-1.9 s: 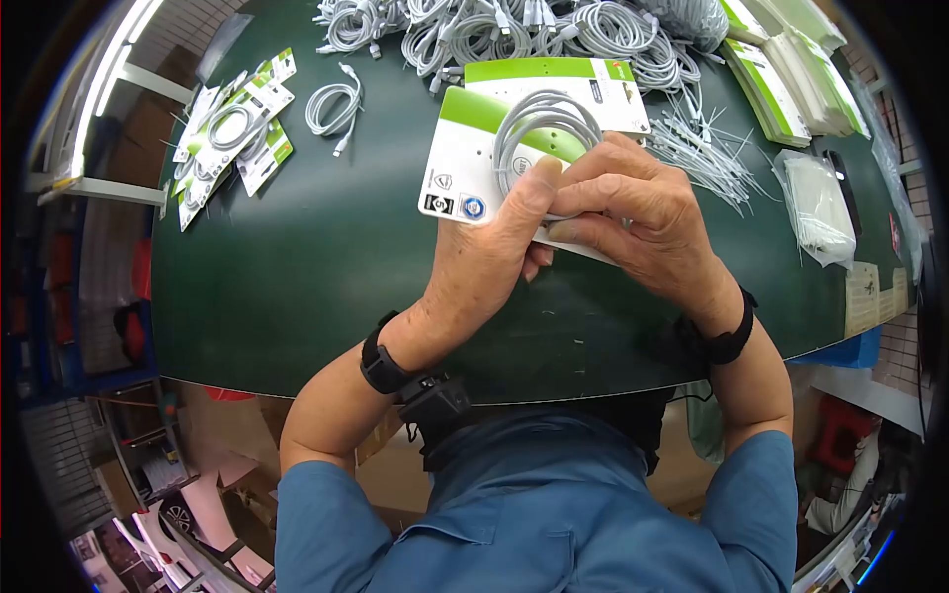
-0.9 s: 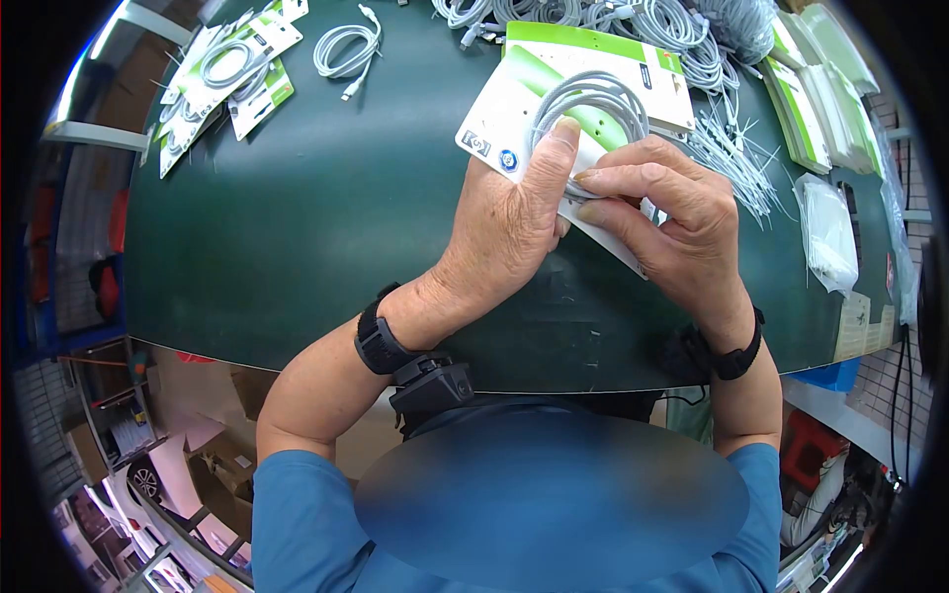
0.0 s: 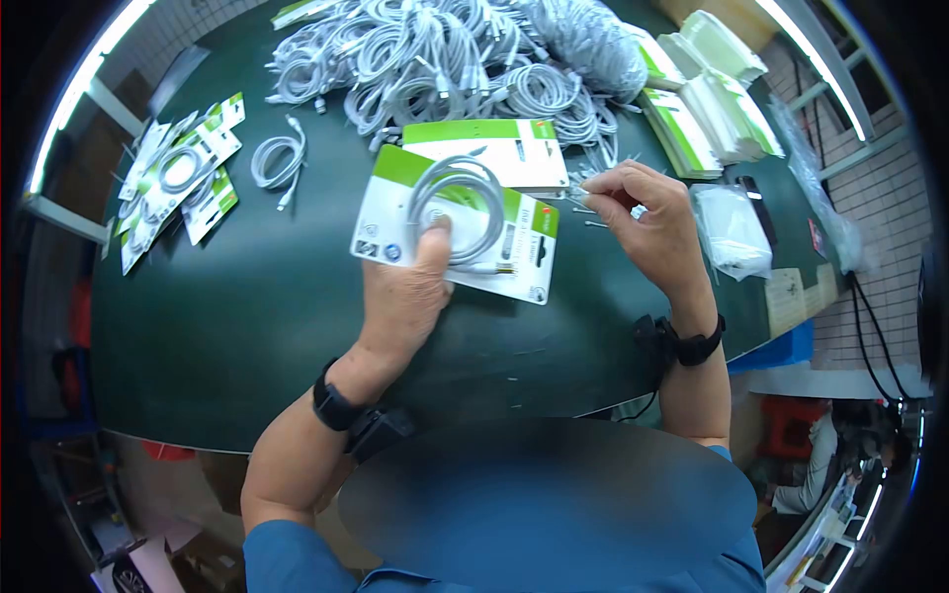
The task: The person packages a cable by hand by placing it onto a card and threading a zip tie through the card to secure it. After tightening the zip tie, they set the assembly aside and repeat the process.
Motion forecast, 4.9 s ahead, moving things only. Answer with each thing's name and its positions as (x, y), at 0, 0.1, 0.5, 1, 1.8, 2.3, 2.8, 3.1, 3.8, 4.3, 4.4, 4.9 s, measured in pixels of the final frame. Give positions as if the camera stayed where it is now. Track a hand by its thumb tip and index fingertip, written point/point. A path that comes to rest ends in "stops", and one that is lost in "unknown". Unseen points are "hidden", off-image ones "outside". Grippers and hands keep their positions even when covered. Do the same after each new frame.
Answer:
green and white packaging card: (457, 222) (451, 220) (436, 210) (459, 219) (482, 280) (551, 349) (545, 356) (553, 372) stops
coiled white USB cable: (457, 212) (450, 208) (435, 198) (459, 221) (508, 304) (628, 359) (626, 372) (630, 397) (627, 389) stops
white zip tie: hidden hidden hidden hidden (628, 179) (606, 207) (565, 196) (594, 251) (569, 296) (558, 309) (573, 305) (547, 329)
left hand: (448, 222)/(437, 204) (441, 212)/(430, 199) (423, 206)/(414, 195) (444, 245)/(434, 226) (490, 313)/(489, 275) (498, 358)/(532, 329) (500, 371)/(541, 340) (500, 390)/(542, 366) (505, 391)/(539, 366) (511, 393)/(538, 366) (511, 393)/(537, 364) (518, 388)/(539, 359)
right hand: (588, 203)/(591, 191) (609, 209)/(612, 200) (613, 223)/(623, 220) (614, 203)/(617, 197) (623, 190)/(624, 186) (577, 209)/(575, 199) (566, 199)/(559, 199) (587, 248)/(582, 237) (565, 301)/(570, 281) (542, 328)/(552, 301) (542, 334)/(553, 308) (529, 354)/(530, 333)

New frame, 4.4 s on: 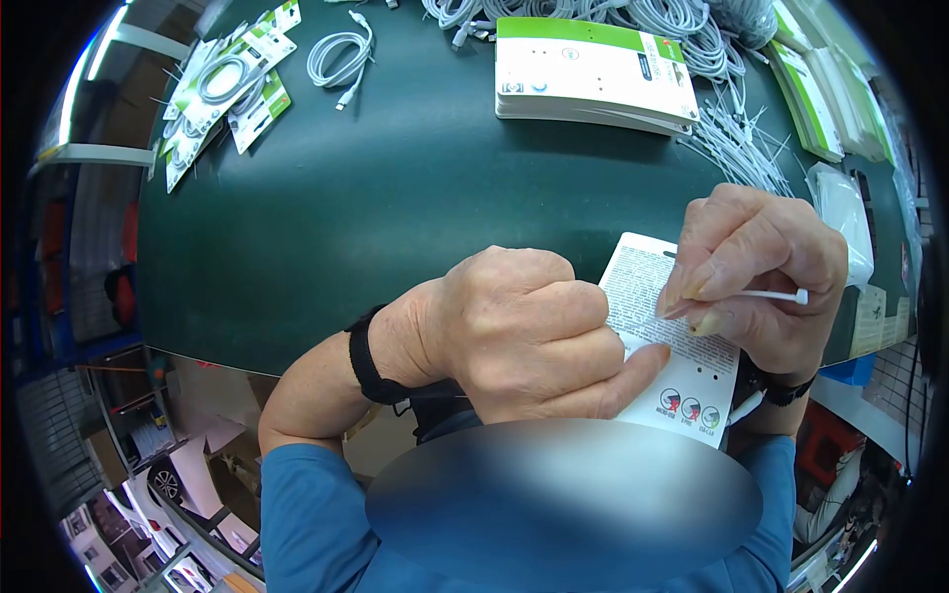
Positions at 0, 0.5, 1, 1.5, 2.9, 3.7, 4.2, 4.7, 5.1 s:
green and white packaging card: (661, 356) (663, 357) (670, 352) (671, 361) (600, 58) (599, 82) (602, 91) (601, 83) (599, 42)
coiled white USB cable: (743, 409) (742, 406) (745, 409) (746, 420) (614, 59) (608, 76) (622, 89) (616, 81) (617, 46)
white zip tie: (730, 295) (678, 309) (680, 295) (681, 292) (593, 183) (595, 196) (606, 203) (606, 173) (609, 170)
left hand: (607, 371)/(651, 350) (615, 367)/(655, 343) (605, 351)/(662, 334) (624, 349)/(675, 338) (594, 74)/(573, 43) (596, 87)/(576, 62) (610, 102)/(598, 77) (600, 99)/(582, 60) (584, 82)/(575, 45)
right hand: (681, 324)/(701, 289) (646, 335)/(656, 310) (646, 331)/(651, 306) (650, 327)/(650, 312) (604, 221)/(616, 189) (640, 178)/(653, 156) (618, 189)/(621, 183) (609, 174)/(622, 167) (614, 139)/(619, 129)

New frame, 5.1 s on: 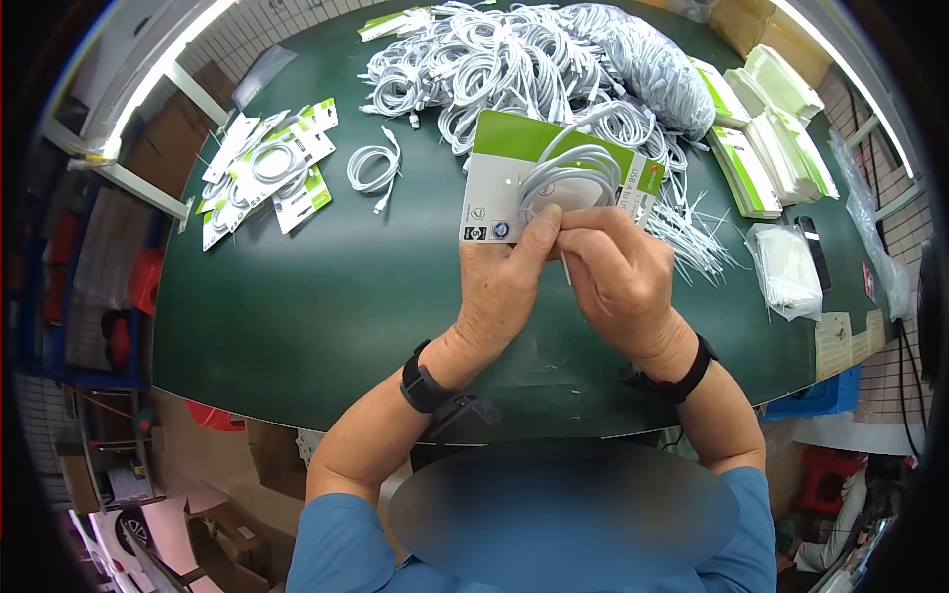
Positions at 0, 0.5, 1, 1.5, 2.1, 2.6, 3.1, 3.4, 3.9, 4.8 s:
green and white packaging card: (559, 184) (564, 191) (561, 184) (561, 185) (567, 191) (575, 202) stops
coiled white USB cable: (569, 185) (573, 190) (572, 183) (570, 184) (577, 194) (585, 205) (585, 202) (582, 202) (582, 205) (589, 207)
white zip tie: (565, 264) (564, 268) (569, 282) (567, 299) (583, 285) (583, 236) (588, 231) (574, 257) (576, 264) (578, 268)
left hand: (549, 212)/(546, 186) (553, 219)/(537, 179) (553, 200)/(544, 179) (553, 201)/(542, 175) (556, 209)/(548, 187) (566, 223)/(557, 194) (566, 219)/(564, 200) (563, 217)/(560, 199) (565, 218)/(563, 203) (570, 230)/(564, 205)
right hand: (568, 245)/(569, 239) (567, 249)/(572, 247) (569, 261)/(573, 257) (560, 290)/(566, 279) (575, 262)/(588, 257) (590, 228)/(595, 214) (591, 275)/(576, 252) (590, 281)/(576, 262) (592, 262)/(585, 251) (582, 251)/(584, 244)

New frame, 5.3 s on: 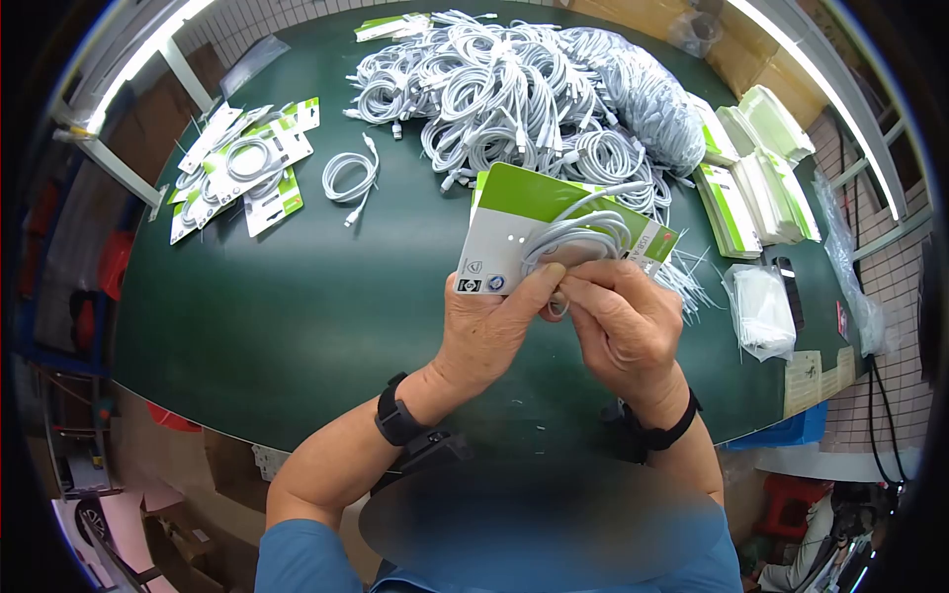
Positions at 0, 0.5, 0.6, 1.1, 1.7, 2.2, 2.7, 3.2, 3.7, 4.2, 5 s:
green and white packaging card: (564, 237) (561, 228) (575, 237) (598, 289) (594, 298) (530, 213) (532, 221) (531, 221) (540, 229) (579, 297) (543, 371)
coiled white USB cable: (577, 249) (566, 237) (577, 248) (599, 307) (591, 319) (528, 204) (536, 219) (539, 224) (548, 229) (586, 318) (593, 413)
white zip tie: (558, 307) (542, 292) (552, 303) (559, 344) hidden hidden hidden hidden hidden hidden (567, 295)
left hand: (553, 266)/(555, 251) (538, 250)/(535, 217) (550, 259)/(545, 219) (572, 307)/(569, 248) (574, 312)/(579, 271) (508, 216)/(512, 200) (523, 232)/(523, 209) (528, 239)/(524, 213) (535, 246)/(532, 220) (556, 323)/(563, 288) (551, 365)/(538, 336)
right hand: (566, 294)/(569, 284) (706, 237)/(716, 225) (707, 215)/(702, 201) (650, 328)/(610, 311) (589, 280)/(574, 276) (611, 262)/(614, 245) (569, 282)/(575, 263) (561, 287)/(571, 275) (569, 295)/(582, 284) (626, 252)/(615, 253) (551, 312)/(555, 312)

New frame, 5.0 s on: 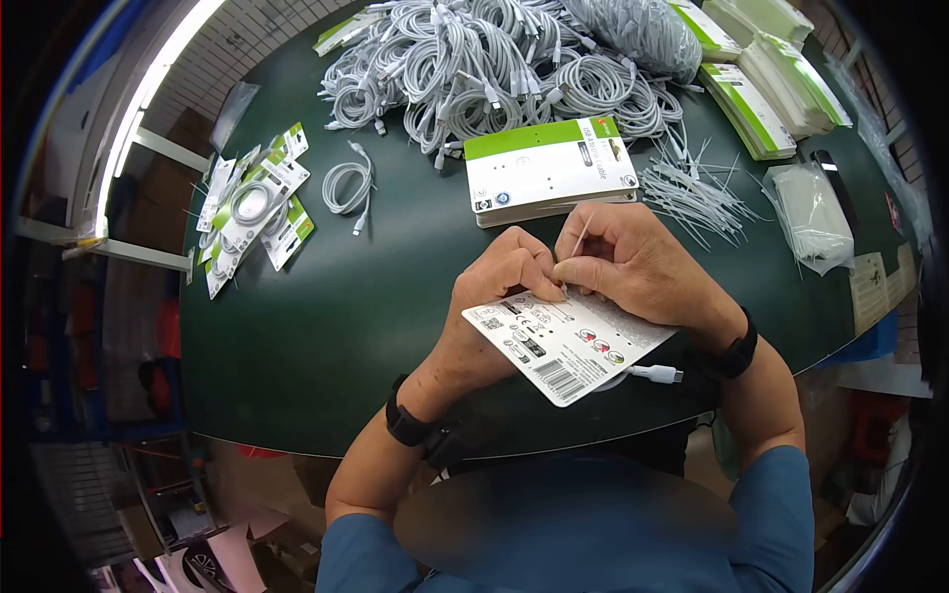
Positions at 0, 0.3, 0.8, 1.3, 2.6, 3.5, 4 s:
green and white packaging card: (568, 338) (563, 342) (531, 216) (545, 278) (577, 258) (575, 255) (570, 262)
coiled white USB cable: (630, 375) (625, 378) (525, 225) (538, 285) (590, 268) (588, 262) (570, 273)
white zip tie: (575, 249) (586, 251) hidden hidden (578, 229) (573, 226) (562, 230)
left hand: (577, 329)/(553, 301) (577, 323)/(548, 298) (524, 244)/(508, 207) (521, 292)/(518, 210) (560, 270)/(569, 252) (554, 267)/(569, 250) (534, 276)/(546, 261)
right hand: (562, 272)/(567, 271) (565, 278)/(573, 278) (598, 210)/(591, 184) (591, 249)/(578, 226) (598, 267)/(607, 249) (607, 263)/(615, 244) (682, 168)/(684, 161)

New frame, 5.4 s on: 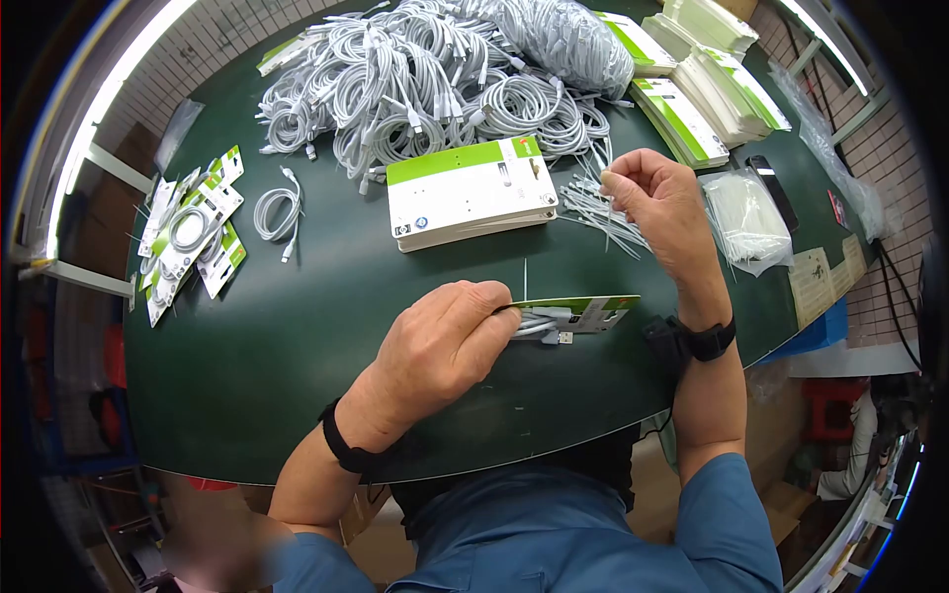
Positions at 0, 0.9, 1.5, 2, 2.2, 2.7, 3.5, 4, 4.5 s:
green and white packaging card: (531, 313) (535, 319) (536, 320) (536, 319) (538, 317) (537, 319) (509, 346) (484, 337) (490, 337)
coiled white USB cable: (534, 325) (536, 332) (535, 334) (537, 335) (541, 335) (540, 335) (502, 349) (481, 337) (488, 334)
white zip tie: (609, 211) (536, 252) (526, 265) (535, 322) (533, 350) (538, 340) (502, 267) (476, 261) (478, 259)
left hand: (495, 328)/(509, 313) (500, 332)/(514, 321) (501, 332)/(514, 323) (503, 335)/(514, 325) (503, 335)/(512, 327) (503, 337)/(514, 330) (483, 332)/(485, 316) (464, 312)/(469, 296) (472, 310)/(474, 298)
right hand: (604, 179)/(607, 183) (532, 236)/(533, 239) (519, 255)/(523, 259) (520, 278)/(516, 270) (528, 301)/(528, 298) (522, 302)/(519, 291) (521, 295)/(508, 267) (494, 310)/(488, 299) (496, 303)/(490, 278)

